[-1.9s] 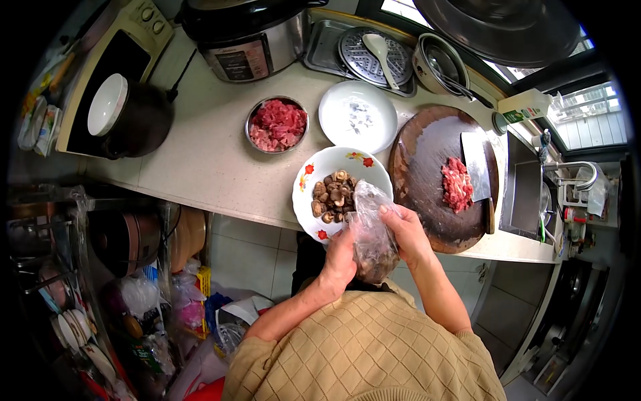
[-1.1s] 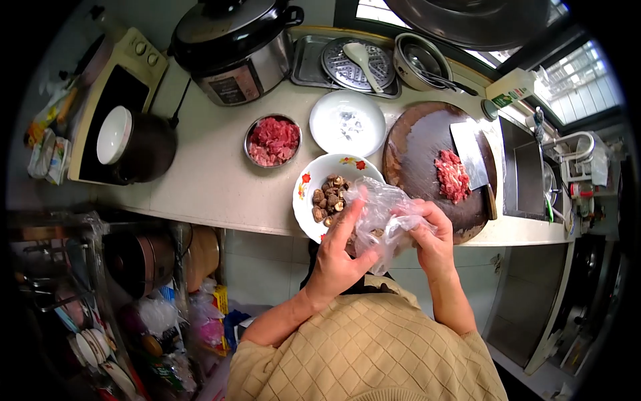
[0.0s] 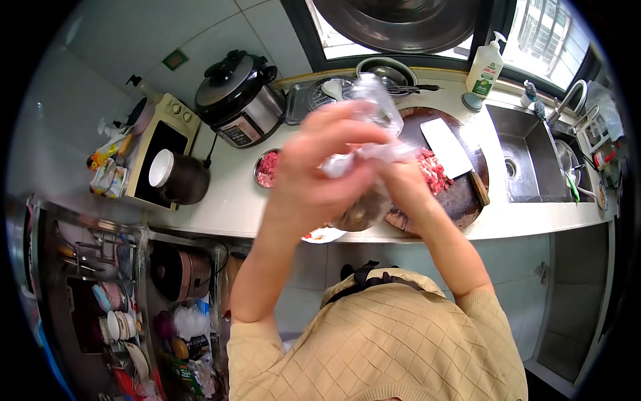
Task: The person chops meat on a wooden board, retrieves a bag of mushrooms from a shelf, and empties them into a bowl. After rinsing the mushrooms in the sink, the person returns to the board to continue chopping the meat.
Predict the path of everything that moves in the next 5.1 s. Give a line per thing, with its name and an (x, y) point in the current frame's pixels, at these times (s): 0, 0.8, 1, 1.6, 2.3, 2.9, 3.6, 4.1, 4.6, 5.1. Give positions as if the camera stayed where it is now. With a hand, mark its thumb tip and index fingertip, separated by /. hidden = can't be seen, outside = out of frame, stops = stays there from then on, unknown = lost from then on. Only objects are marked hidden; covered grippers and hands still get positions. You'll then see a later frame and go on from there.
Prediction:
clear plastic bag of dried mushrooms: (365, 185) (395, 211) (399, 256) (289, 313) (269, 381) (290, 356) (331, 348) (289, 354) (277, 376) (252, 389)
left hand: (369, 165)/(377, 137) (373, 243)/(352, 234) (339, 230)/(360, 216) (331, 326)/(308, 330) (273, 369)/(280, 365) (291, 359)/(283, 359) (329, 355)/(321, 354) (301, 353)/(301, 354) (281, 375)/(281, 374) (264, 390)/(249, 390)
right hand: (359, 155)/(354, 146) (375, 189)/(380, 190) (370, 255)/(362, 248) (254, 283)/(264, 287) (277, 387)/(278, 383) (281, 365)/(280, 362) (299, 350)/(290, 355) (300, 353)/(295, 356) (287, 365)/(284, 364) (255, 387)/(254, 387)

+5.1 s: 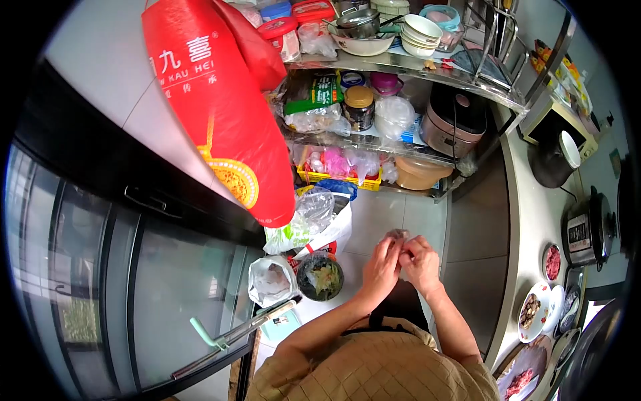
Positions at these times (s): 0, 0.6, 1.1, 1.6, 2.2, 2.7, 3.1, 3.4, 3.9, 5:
clear plastic bag of dried mushrooms: (399, 243) (315, 111) (318, 117) hidden hidden hidden hidden hidden hidden hidden
white floral bowl of mushrooms: (534, 312) (534, 312) (534, 312) (534, 312) (534, 312) (547, 336) outside outside hidden hidden
left hand: (397, 260)/(400, 241) (307, 113)/(308, 114) (313, 123)/(303, 119) (382, 210)/(380, 204) (518, 320)/(514, 312) (532, 342)/(536, 326) outside outside unknown
right hand: (407, 251)/(406, 248) (403, 175)/(401, 170) (434, 189)/(433, 185) (464, 283)/(468, 279) outside outside outside unknown

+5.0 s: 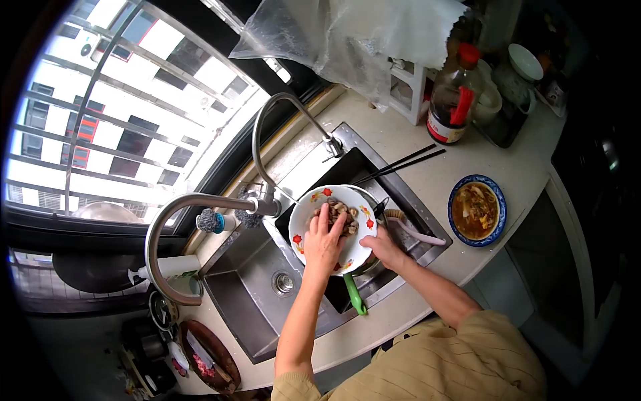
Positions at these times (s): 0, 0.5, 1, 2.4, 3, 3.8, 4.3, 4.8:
white floral bowl of mushrooms: (333, 229) (340, 240) (339, 242) (333, 229) (323, 227) (319, 233) (315, 249) (270, 292)
left hand: (342, 238)/(344, 215) (334, 230)/(329, 215) (337, 230)/(336, 220) (311, 243)/(302, 234) (324, 257)/(320, 249) (325, 260)/(316, 253) (323, 274)/(317, 266) (279, 319)/(275, 310)
right hand: (362, 242)/(355, 226) (367, 250)/(359, 238) (366, 250)/(361, 235) (357, 239)/(355, 222) (351, 224)/(342, 212) (332, 159)/(332, 156) (322, 153)/(324, 150) (313, 180)/(312, 168)

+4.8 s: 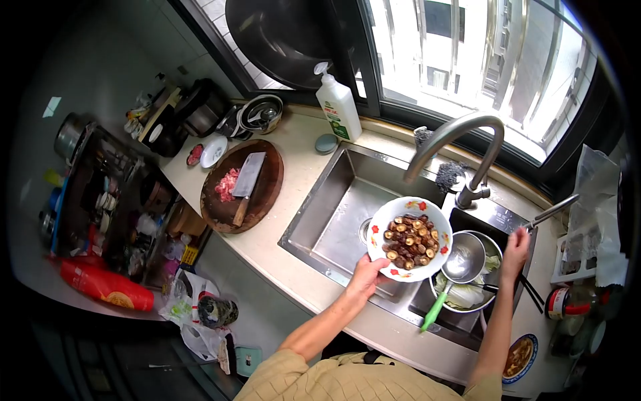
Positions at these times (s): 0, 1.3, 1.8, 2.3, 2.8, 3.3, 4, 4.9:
white floral bowl of mushrooms: (410, 239) (295, 136) stops
cleaver with wooden handle: (248, 177) (248, 177) (248, 177) (248, 177) (248, 177) (249, 179) (208, 166) (227, 170)
left hand: (388, 260)/(387, 250) (300, 190)/(296, 189) (340, 230)/(344, 218) (320, 231)/(317, 233) (244, 225)/(240, 213) (211, 215)/(208, 207) (203, 188)/(203, 182) (210, 177)/(206, 173)
right hand: (515, 233)/(520, 228) (303, 144)/(306, 144) (367, 213)/(371, 209) (362, 242)/(363, 237) (248, 209)/(256, 201) (235, 207)/(253, 189) (193, 194)/(198, 181) (212, 190)/(221, 185)

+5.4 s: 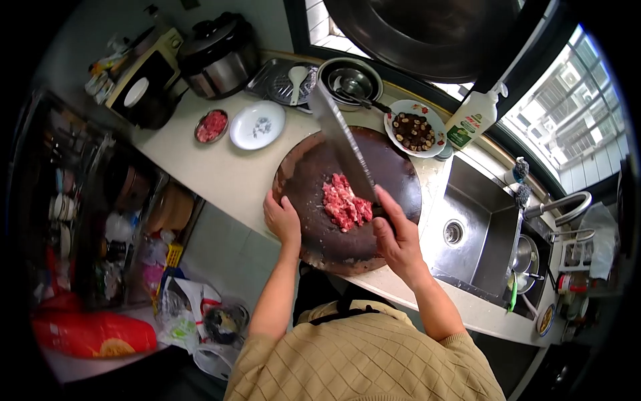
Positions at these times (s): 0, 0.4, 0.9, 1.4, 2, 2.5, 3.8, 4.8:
cleaver with wooden handle: (343, 143) (351, 182) (326, 201) (327, 189) (352, 169) (375, 208) (364, 179) (333, 194)
left hand: (284, 199)/(271, 192) (273, 204)/(262, 197) (215, 279)/(210, 275) (221, 282)/(216, 276) (229, 281)/(225, 276) (238, 273)/(234, 268) (303, 224)/(300, 217) (312, 225)/(314, 219)
right hand: (373, 222)/(375, 193) (372, 223)/(372, 203) (354, 242)/(350, 217) (347, 227)/(349, 205) (370, 220)/(373, 196) (385, 245)/(384, 232) (389, 222)/(386, 207) (363, 244)/(359, 218)

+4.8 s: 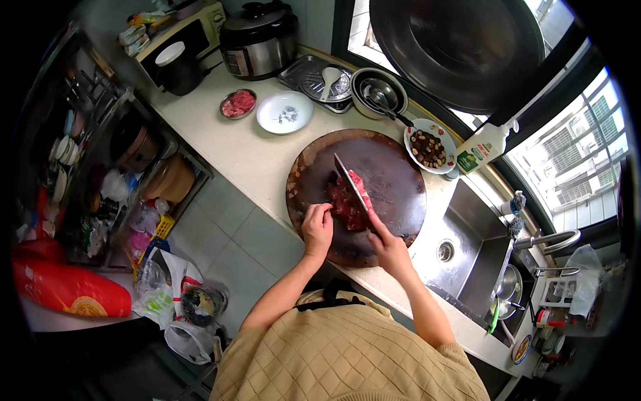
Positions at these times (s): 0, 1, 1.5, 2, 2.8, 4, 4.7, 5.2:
cleaver with wooden handle: (351, 187) (381, 239) (368, 190) (356, 192) (359, 179) (393, 187) (361, 185) (347, 167)
left hand: (326, 212)/(329, 206) (353, 233)/(355, 221) (334, 186)/(337, 180) (313, 211)/(316, 206) (316, 204)/(318, 198) (318, 210)/(319, 203) (328, 190)/(330, 186) (314, 207)/(309, 198)
right hand: (373, 236)/(373, 212) (397, 279)/(391, 270) (379, 258)/(389, 231) (378, 246)/(381, 220) (383, 249)/(389, 221) (411, 226)/(403, 218) (387, 245)/(387, 220) (376, 221)/(373, 197)

